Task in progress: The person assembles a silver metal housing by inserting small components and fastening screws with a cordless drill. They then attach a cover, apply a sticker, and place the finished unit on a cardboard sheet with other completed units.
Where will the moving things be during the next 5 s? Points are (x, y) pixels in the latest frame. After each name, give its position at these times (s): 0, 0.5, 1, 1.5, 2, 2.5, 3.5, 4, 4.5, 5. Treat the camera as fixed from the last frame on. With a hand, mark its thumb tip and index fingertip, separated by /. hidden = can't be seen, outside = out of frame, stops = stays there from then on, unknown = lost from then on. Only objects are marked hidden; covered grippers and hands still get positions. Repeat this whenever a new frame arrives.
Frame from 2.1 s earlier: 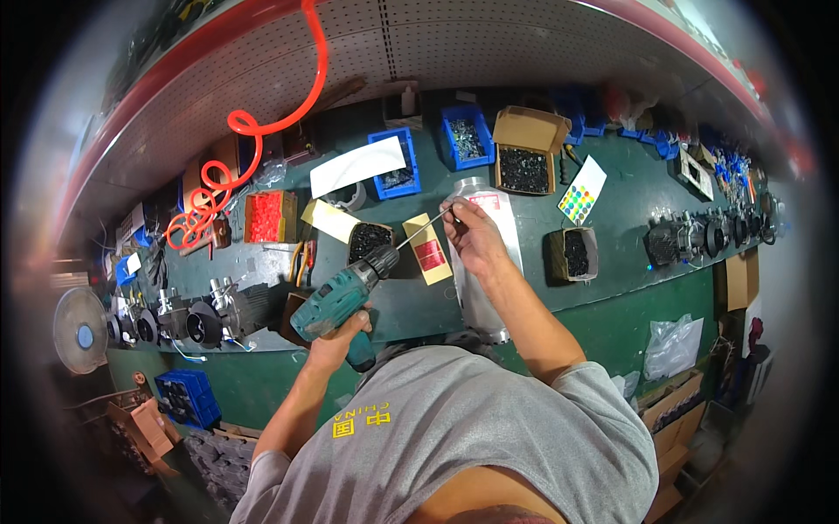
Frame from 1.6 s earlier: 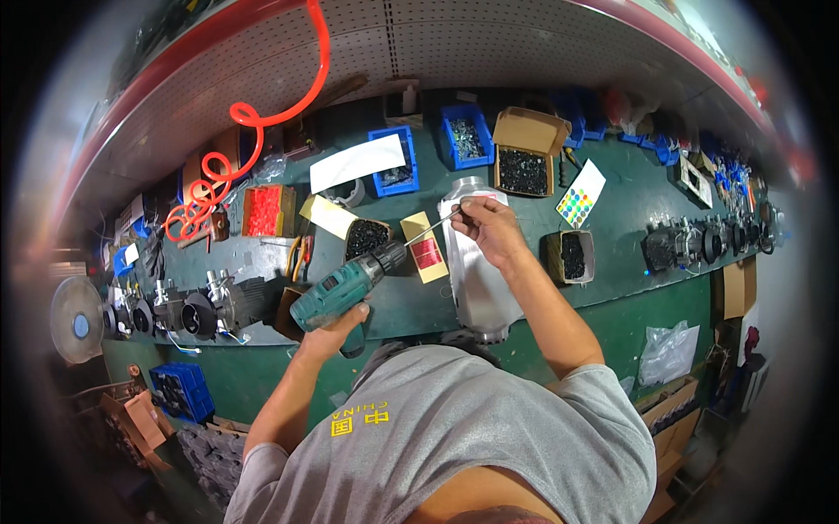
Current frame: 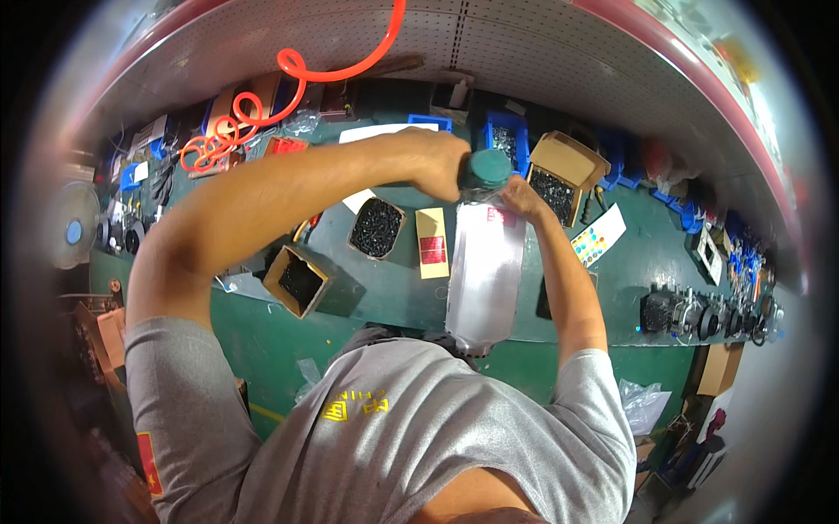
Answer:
teal cordless drill: (485, 170) (482, 175) (465, 147) (474, 155) (412, 260) (404, 292) stops
silver metal housing: (485, 271) (485, 271) (485, 271) (485, 271) (485, 271) (485, 271) (489, 273) (485, 279) (498, 282) (499, 278)
left hand: (451, 197)/(450, 176) (452, 197)/(450, 178) (455, 193)/(443, 190) (461, 194)/(465, 169) (395, 279)/(394, 244) (387, 299)/(394, 274) (463, 347)/(448, 336) (459, 350)/(459, 340) (452, 340)/(478, 339) (402, 358)/(411, 357)
right hand: (495, 187)/(495, 198) (486, 192)/(480, 188) (482, 181)/(477, 179) (535, 318)/(528, 316) (496, 337)/(483, 332) (561, 306)/(572, 304) (524, 194)/(517, 182) (484, 182)/(480, 179) (516, 188)/(519, 180) (588, 241)/(610, 243)

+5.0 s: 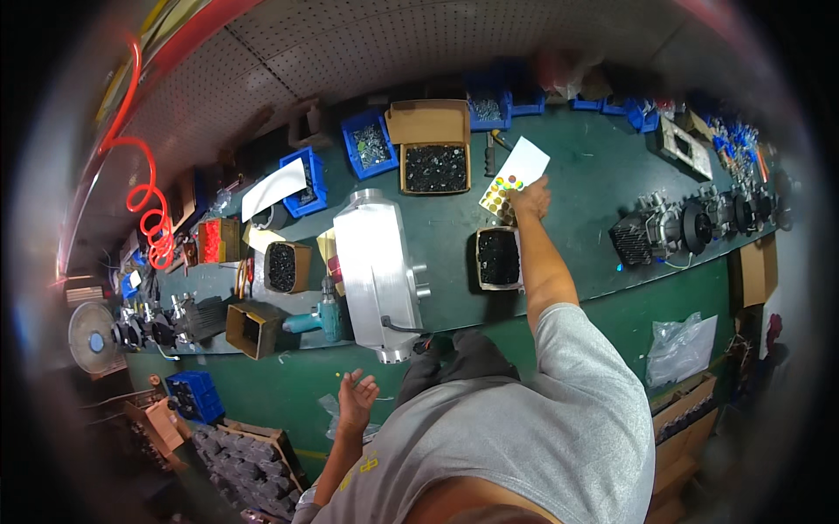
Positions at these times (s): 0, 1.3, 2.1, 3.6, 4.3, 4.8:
sheet of round gold stickers: (514, 178) (386, 342) (366, 363) (336, 367) (327, 348) (445, 228)
round gold sticker: hidden hidden (353, 341) (402, 283) (392, 292) (377, 311)
left hand: (344, 375)/(360, 371) (377, 329)/(373, 324) (351, 335)/(360, 337) (328, 363)/(332, 369) (318, 349)/(323, 351) (360, 349)/(346, 312)
right hand: (514, 192)/(542, 183) (380, 320)/(374, 313) (366, 343)/(362, 338) (396, 292)/(410, 276) (391, 296)/(402, 280) (460, 257)/(461, 234)

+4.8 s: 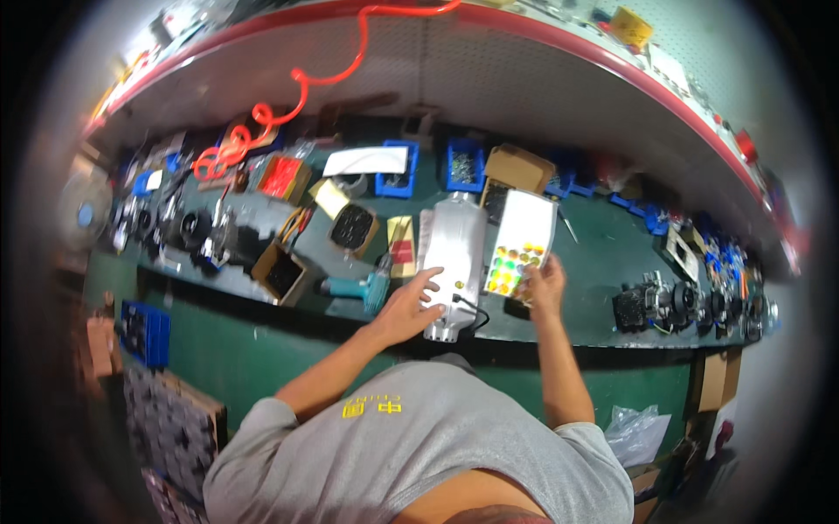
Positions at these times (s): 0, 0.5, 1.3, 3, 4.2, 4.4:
sheet of round gold stickers: (520, 245) (570, 251) stops
long sheet of oval holographic stickers: (366, 161) (366, 161) (366, 161) (390, 241) (423, 207) (418, 206)
left hand: (438, 309)/(438, 273) (416, 276)/(413, 259) (383, 286)/(376, 298) (379, 222)/(386, 216) (398, 223)/(399, 230) (399, 219)/(401, 226)
right hand: (526, 269)/(530, 254) (582, 260)/(588, 258) (577, 296)/(577, 287) (399, 219)/(410, 208) (432, 226)/(444, 217) (432, 225)/(441, 212)

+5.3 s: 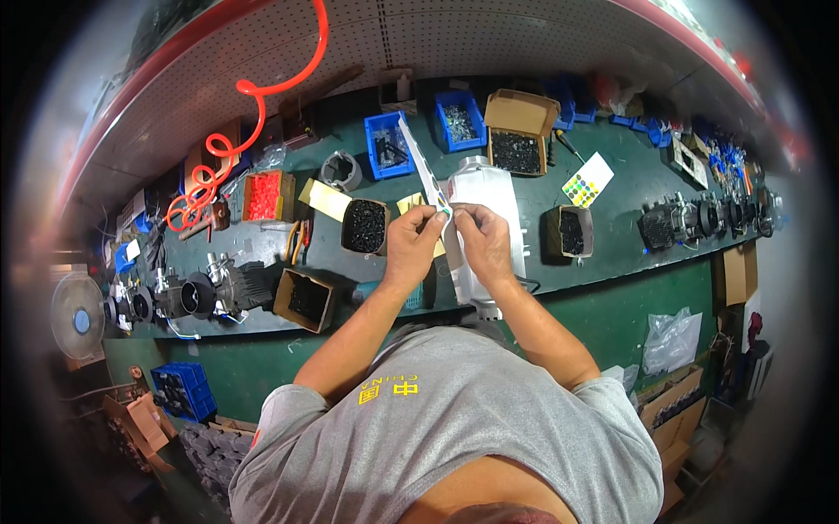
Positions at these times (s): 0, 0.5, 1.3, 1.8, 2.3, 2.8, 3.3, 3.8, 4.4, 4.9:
silver metal housing: (485, 236) (485, 236) (485, 236) (485, 236) (485, 236) (485, 236) (485, 236) (485, 236) (491, 247) (514, 256)
long sheet of oval holographic stickers: (430, 190) (459, 197) (464, 211) (466, 213) (382, 224) (383, 217) stops
round gold sticker: (504, 260) (504, 260) (504, 260) (504, 260) (504, 260) (504, 260) (504, 260) (504, 260) (497, 265) (523, 262)
oval holographic sticker: hidden hidden (465, 216) (471, 216) (506, 234) (499, 232) (499, 232) (504, 228) (488, 238) (524, 257)
left hand: (443, 217)/(442, 216) (442, 230)/(455, 214) (445, 238)/(461, 223) (447, 237)/(459, 220) (363, 238)/(351, 210) (411, 278)/(405, 253) (423, 283)/(420, 262) (459, 309)/(452, 299) (466, 317)/(464, 312) (504, 276)/(471, 239)
right hand: (459, 213)/(455, 212) (473, 208)/(467, 213) (472, 223)/(473, 212) (479, 222)/(480, 206) (509, 237)/(520, 215) (503, 233)/(514, 213) (502, 233)/(511, 216) (513, 182)/(518, 169) (488, 162)/(487, 164) (532, 231)/(518, 235)

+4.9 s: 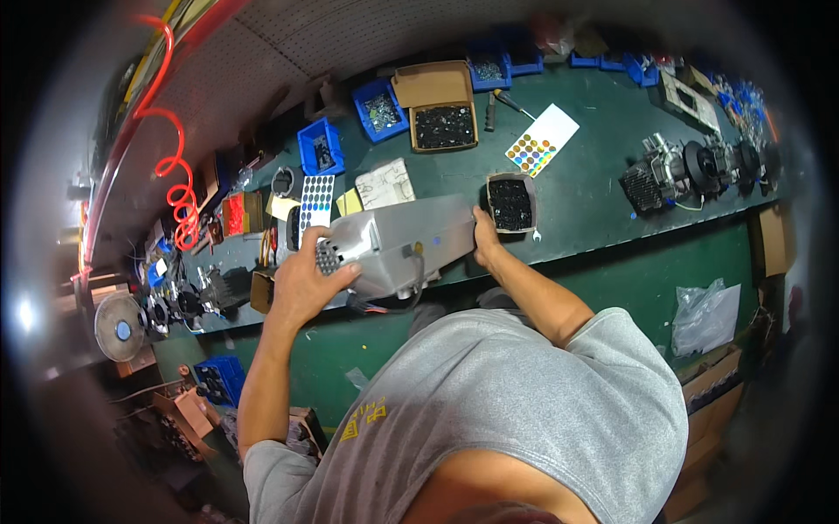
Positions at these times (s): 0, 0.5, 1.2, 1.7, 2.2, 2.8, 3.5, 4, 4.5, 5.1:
silver metal housing: (404, 244) (412, 220) (460, 247) (450, 253) (447, 251) (406, 278) (378, 309) (362, 309) (275, 407) (243, 445)
round gold sticker: (406, 250) hidden hidden hidden hidden hidden hidden hidden hidden (245, 440)
oval holographic sticker: (437, 241) hidden hidden hidden hidden hidden hidden hidden (278, 375) hidden
left hand: (353, 271)/(326, 239) (377, 214)/(337, 198) (469, 199)/(466, 167) (477, 194)/(473, 162) (476, 192)/(476, 163) (446, 232)/(440, 194) (410, 272)/(390, 243) (305, 348)/(293, 328) (243, 452)/(238, 440) (243, 479)/(242, 475)
right hand: (475, 207)/(470, 212) (474, 205)/(469, 213) (492, 266)/(485, 271) (463, 282)/(459, 276) (454, 265)/(464, 269) (503, 237)/(500, 233) (465, 182)/(455, 199) (445, 208)/(450, 215) (285, 286)/(303, 296) (213, 370)/(227, 373)

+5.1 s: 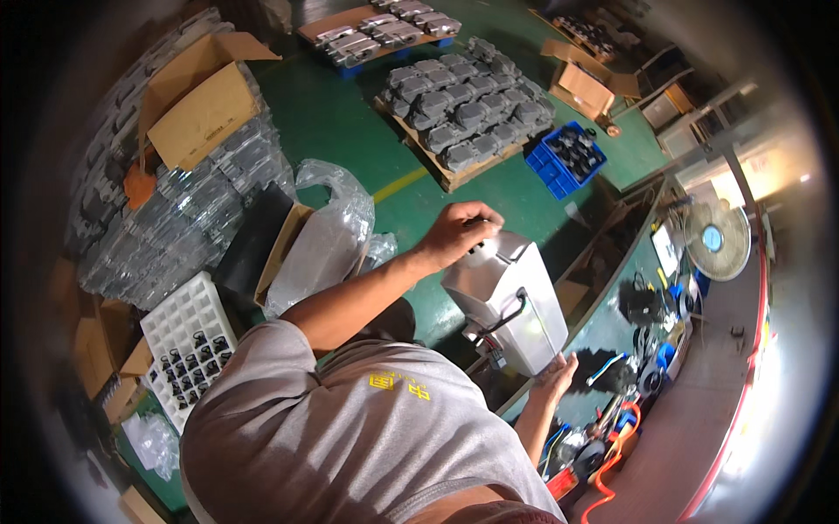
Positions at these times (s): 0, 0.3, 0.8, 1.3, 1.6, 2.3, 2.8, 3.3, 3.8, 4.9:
silver metal housing: (506, 301) (494, 224) (482, 126) (422, 53) (381, 32) (333, 9) outside outside outside outside
round gold sticker: (505, 307) (503, 223) (494, 121) (422, 51) (379, 31) (333, 7) outside outside outside outside
oval holographic sticker: hidden hidden hidden (438, 52) hidden hidden hidden hidden hidden outside
left hand: (494, 231)/(499, 228) (458, 159)/(464, 160) (436, 80)/(441, 79) (373, 28)/(377, 29) (335, 20)/(339, 20) outside outside outside outside outside
right hand: (573, 355)/(553, 349) (574, 265)/(563, 270) (558, 151)/(552, 158) (478, 66)/(477, 70) (433, 35)/(432, 39) (383, 10)/(379, 16) outside outside outside/(330, 3) (318, 10)/(316, 12)

